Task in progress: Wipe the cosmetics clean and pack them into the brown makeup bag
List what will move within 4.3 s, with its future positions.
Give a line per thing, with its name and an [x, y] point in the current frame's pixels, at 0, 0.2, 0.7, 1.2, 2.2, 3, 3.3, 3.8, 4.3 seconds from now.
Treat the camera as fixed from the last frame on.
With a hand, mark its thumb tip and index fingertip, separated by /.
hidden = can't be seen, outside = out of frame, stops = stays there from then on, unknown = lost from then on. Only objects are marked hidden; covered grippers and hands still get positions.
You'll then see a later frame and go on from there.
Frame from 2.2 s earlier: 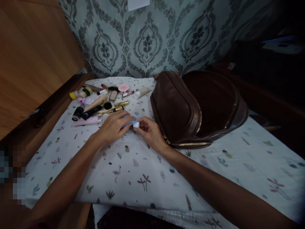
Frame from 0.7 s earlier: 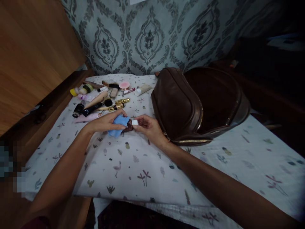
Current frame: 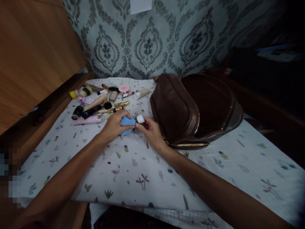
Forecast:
blue cleaning cloth: [127, 125] [124, 126] [126, 126] [127, 121] [126, 120] [133, 121] [128, 126] [131, 130] [135, 131]
brown bottle with white cap: [136, 123] [136, 123] [139, 123] [137, 126] [134, 129] [140, 124] [137, 125] [142, 128] [146, 131]
left hand: [134, 124]/[129, 120] [133, 124]/[128, 121] [133, 126]/[134, 119] [132, 117]/[129, 116] [135, 118]/[123, 124] [142, 136]/[139, 116] [139, 136]/[130, 127] [141, 137]/[130, 131] [145, 139]/[141, 127]
right hand: [134, 124]/[136, 121] [134, 123]/[135, 119] [133, 126]/[140, 112] [135, 122]/[134, 120] [132, 128]/[132, 127] [136, 123]/[138, 112] [140, 118]/[137, 115] [137, 122]/[140, 121] [143, 127]/[143, 125]

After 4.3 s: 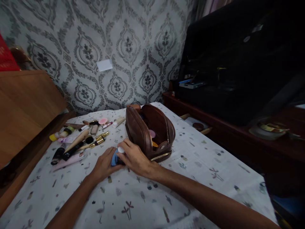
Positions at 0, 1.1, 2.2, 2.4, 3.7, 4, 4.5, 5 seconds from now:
blue cleaning cloth: [114, 158] [141, 114] [139, 129] [139, 129] hidden [142, 124] stops
brown bottle with white cap: [120, 156] [154, 108] hidden hidden [146, 116] stops
left hand: [123, 164]/[120, 153] [144, 118]/[141, 112] [134, 130]/[134, 129] [134, 131]/[134, 130] [143, 124]/[143, 121] [138, 121]/[140, 117] [137, 128]/[140, 116] [140, 131]/[140, 117]
right hand: [117, 154]/[117, 152] [154, 105]/[151, 103] [144, 111]/[143, 109] [145, 111]/[143, 110] [147, 111]/[145, 111] stops

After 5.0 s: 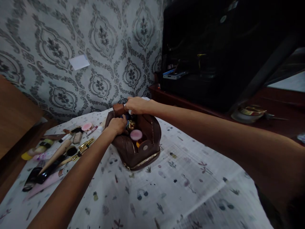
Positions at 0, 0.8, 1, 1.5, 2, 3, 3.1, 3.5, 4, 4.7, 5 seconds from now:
blue cleaning cloth: [128, 124] [128, 123] [128, 123] [128, 122] [106, 137] [99, 170] [99, 172] [99, 181] [99, 178] [93, 177] [94, 171]
left hand: [127, 132]/[125, 116] [127, 129]/[125, 115] [125, 129]/[125, 116] [122, 122]/[126, 118] [106, 136]/[108, 131] [97, 160]/[100, 156] [97, 160]/[101, 160] [96, 161]/[101, 166] [96, 160]/[99, 166] [93, 161]/[94, 168] [90, 163]/[93, 161]
right hand: [132, 111]/[129, 111] [132, 111]/[129, 111] [132, 112]/[129, 111] [129, 106]/[126, 108] [127, 117]/[137, 123] [100, 167]/[97, 171] [99, 169]/[99, 174] [95, 168]/[102, 176] [99, 170]/[99, 176] [97, 171]/[97, 176] [99, 173]/[98, 178]

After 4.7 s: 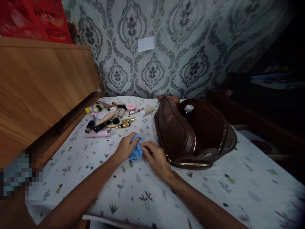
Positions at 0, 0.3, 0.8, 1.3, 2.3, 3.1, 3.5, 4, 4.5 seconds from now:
blue cleaning cloth: [136, 149] [133, 145] hidden hidden [124, 141] [128, 145] [122, 144] [123, 137] [125, 144]
beige tube with rose-gold cap: [114, 126] [114, 126] hidden hidden [134, 141] [136, 144] [134, 143] [134, 143] [134, 146]
left hand: [139, 137]/[136, 142] [132, 137]/[134, 137] [114, 126]/[115, 126] [115, 126]/[117, 127] [128, 129]/[128, 126] [130, 136]/[132, 136] [122, 134]/[123, 135] [124, 139]/[127, 135] [127, 139]/[127, 141]
right hand: [142, 147]/[140, 151] [142, 148]/[140, 152] [141, 150]/[139, 153] [140, 151]/[138, 154] [141, 152]/[139, 141] [141, 150]/[140, 150] stops

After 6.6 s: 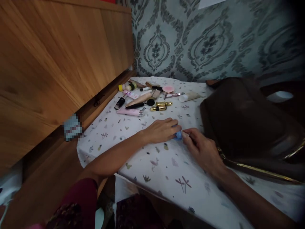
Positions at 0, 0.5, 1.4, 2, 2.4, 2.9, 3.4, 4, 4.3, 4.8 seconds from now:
blue cleaning cloth: [179, 135] [179, 135] [169, 128] [169, 127] [167, 129] [164, 128] [164, 127] [161, 123] [163, 126] [163, 125]
beige tube with rose-gold cap: [184, 135] [183, 135] [183, 128] [183, 128] [183, 132] [181, 130] [181, 129] [177, 124] [179, 129] [179, 129]
left hand: [175, 134]/[177, 131] [175, 134]/[177, 131] [168, 127]/[172, 125] [168, 127]/[171, 126] [166, 128]/[168, 125] [167, 128]/[166, 128] [163, 128]/[164, 127] [164, 123]/[162, 122] stops
right hand: [182, 134]/[182, 135] [180, 135]/[180, 133] [199, 132]/[194, 129] [198, 129]/[195, 128] [193, 132]/[193, 133] [188, 135]/[191, 124] [195, 133]/[194, 124] [185, 134]/[192, 123] [191, 131]/[190, 133] [189, 134]/[189, 131]

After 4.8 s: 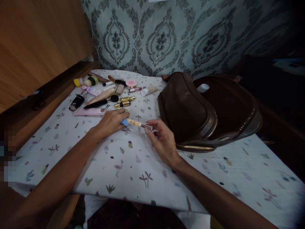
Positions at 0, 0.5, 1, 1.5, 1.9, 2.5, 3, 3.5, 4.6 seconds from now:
blue cleaning cloth: [125, 122] [126, 123] [126, 124] [128, 126] [136, 130] [124, 123] [131, 133] [133, 139] [135, 139]
beige tube with rose-gold cap: [139, 124] [139, 125] [139, 125] [139, 127] [142, 129] [147, 122] [156, 129] [160, 135] [289, 82]
left hand: [126, 121]/[125, 121] [125, 121]/[125, 121] [126, 122]/[126, 121] [128, 122]/[128, 120] [140, 131]/[136, 126] [137, 124]/[133, 122] [142, 127]/[136, 123] [146, 130]/[139, 129] [148, 132]/[142, 131]
right hand: [146, 128]/[146, 125] [144, 129]/[147, 125] [145, 129]/[146, 129] [145, 129]/[147, 133] [143, 131]/[142, 128] [159, 124]/[156, 122] [174, 133]/[177, 136] [185, 149]/[180, 135] outside

